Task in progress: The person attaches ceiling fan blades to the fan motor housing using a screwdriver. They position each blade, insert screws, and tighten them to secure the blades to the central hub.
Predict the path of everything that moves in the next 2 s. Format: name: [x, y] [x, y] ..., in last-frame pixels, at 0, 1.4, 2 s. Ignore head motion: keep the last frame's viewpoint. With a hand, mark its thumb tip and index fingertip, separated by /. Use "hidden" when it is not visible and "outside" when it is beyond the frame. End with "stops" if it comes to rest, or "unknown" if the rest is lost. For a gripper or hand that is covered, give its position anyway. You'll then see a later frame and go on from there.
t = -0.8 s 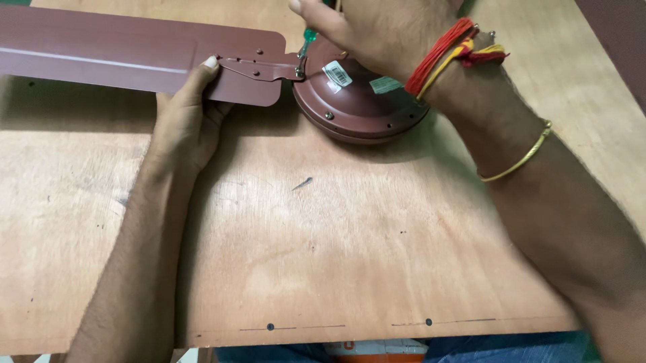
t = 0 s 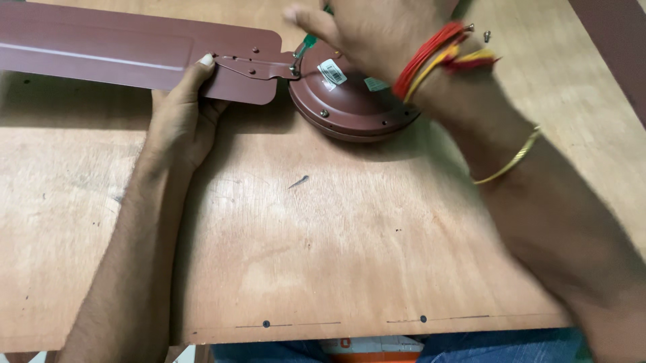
green-handled screwdriver: [309, 40] [293, 22] [300, 27]
right hand: [305, 35]/[338, 25] [307, 28]/[312, 9] [283, 15]/[308, 20]

